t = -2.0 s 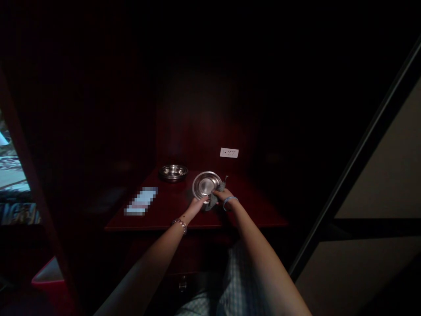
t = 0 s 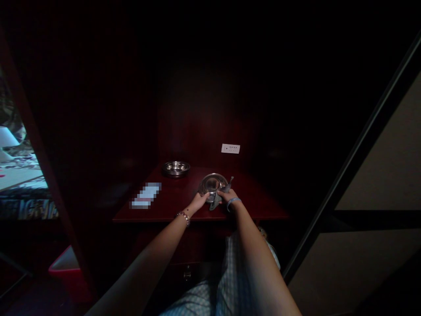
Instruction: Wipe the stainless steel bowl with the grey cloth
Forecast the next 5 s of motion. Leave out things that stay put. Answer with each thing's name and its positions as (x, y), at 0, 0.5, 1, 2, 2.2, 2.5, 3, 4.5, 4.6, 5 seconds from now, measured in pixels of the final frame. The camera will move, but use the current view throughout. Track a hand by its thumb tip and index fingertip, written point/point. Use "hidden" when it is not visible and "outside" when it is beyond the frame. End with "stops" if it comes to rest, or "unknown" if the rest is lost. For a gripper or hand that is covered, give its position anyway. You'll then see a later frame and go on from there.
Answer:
grey cloth: (220, 196) (227, 186) (225, 184) (228, 187) (228, 187) (227, 190) stops
right hand: (216, 191)/(217, 191) (222, 187)/(225, 184) (220, 183)/(221, 182) (223, 189)/(227, 187) (222, 191)/(226, 187) stops

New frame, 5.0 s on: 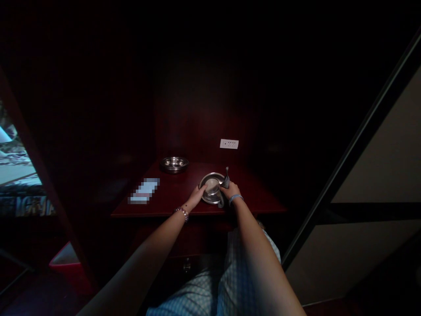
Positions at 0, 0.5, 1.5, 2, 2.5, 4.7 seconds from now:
small stainless steel bowl: (212, 188) (214, 179) (211, 180) (209, 181) (212, 183) (218, 176)
grey cloth: (225, 185) (224, 184) (217, 192) (218, 188) (222, 187) (225, 183)
left hand: (208, 183)/(209, 182) (209, 183)/(209, 178) (205, 184)/(208, 187) (204, 183)/(208, 186) (210, 186)/(212, 186) (218, 179)/(218, 179)
right hand: (220, 186)/(221, 183) (220, 181)/(221, 181) (212, 186)/(215, 188) (217, 186)/(217, 183) (220, 185)/(222, 180) (221, 179)/(222, 181)

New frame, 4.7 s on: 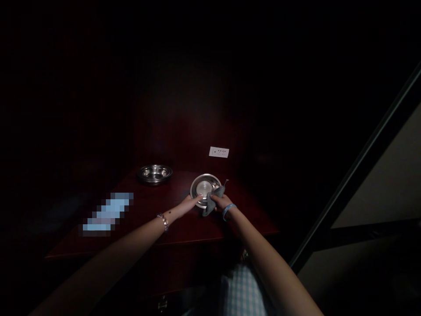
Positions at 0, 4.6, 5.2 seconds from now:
small stainless steel bowl: (205, 190) (205, 206) (206, 189)
grey cloth: (213, 199) (215, 212) (214, 195)
right hand: (209, 194)/(210, 196) (213, 204)/(212, 209) (211, 189)/(210, 195)

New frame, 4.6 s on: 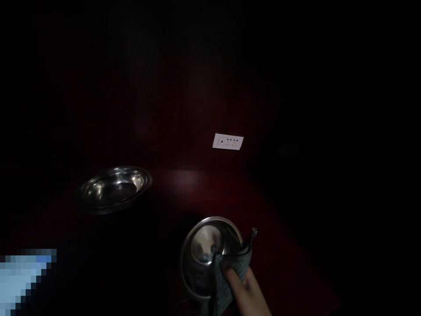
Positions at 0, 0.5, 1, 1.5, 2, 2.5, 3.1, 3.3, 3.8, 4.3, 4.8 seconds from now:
small stainless steel bowl: (210, 256) (211, 221) (212, 205) (214, 193) (201, 191) (205, 195) (207, 197) (207, 198) (207, 197) (207, 199) (205, 200)
grey cloth: (230, 273) (226, 236) (218, 222) (212, 212) (208, 204) (210, 206) (213, 209) (214, 210) stops
right hand: (225, 260)/(221, 257) (220, 225)/(218, 232) unknown

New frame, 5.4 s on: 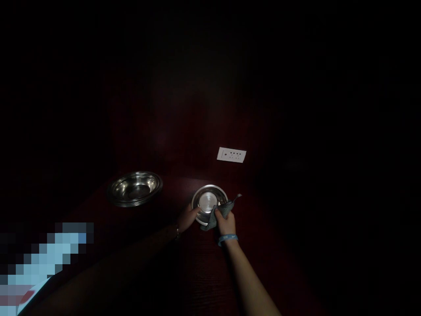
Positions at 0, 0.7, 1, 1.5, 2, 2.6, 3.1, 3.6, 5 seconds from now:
small stainless steel bowl: (209, 205) (208, 206) (207, 206) (208, 207) (210, 206) (208, 207) (208, 206) (210, 203) (195, 200)
grey cloth: (219, 213) (218, 215) (219, 214) (219, 214) (223, 212) (221, 213) (220, 212) (221, 212) (206, 208)
left hand: (203, 205)/(204, 200) (200, 205)/(202, 198) (199, 205)/(202, 198) (201, 203)/(202, 200) (205, 202)/(207, 198) (201, 205)/(203, 201) (199, 201)/(201, 196) (204, 201)/(203, 192) (189, 204)/(187, 193)
right hand: (216, 208)/(215, 209) (215, 209)/(215, 211) (215, 208)/(215, 211) (215, 209)/(215, 210) (217, 208)/(216, 208) (216, 208)/(217, 208) (215, 208)/(216, 209) (217, 206)/(217, 205) (202, 203)/(201, 203)

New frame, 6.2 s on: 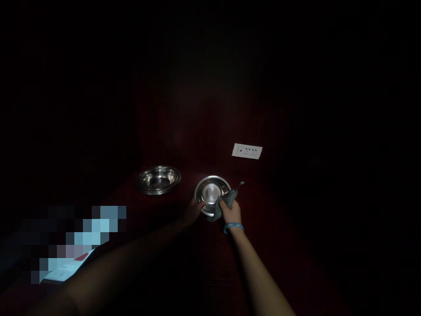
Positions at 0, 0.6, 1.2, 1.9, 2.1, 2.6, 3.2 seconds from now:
left hand: (205, 201)/(206, 193) (205, 198)/(203, 189) (210, 197)/(209, 191) (214, 204)/(211, 190) (211, 203)/(211, 194) stops

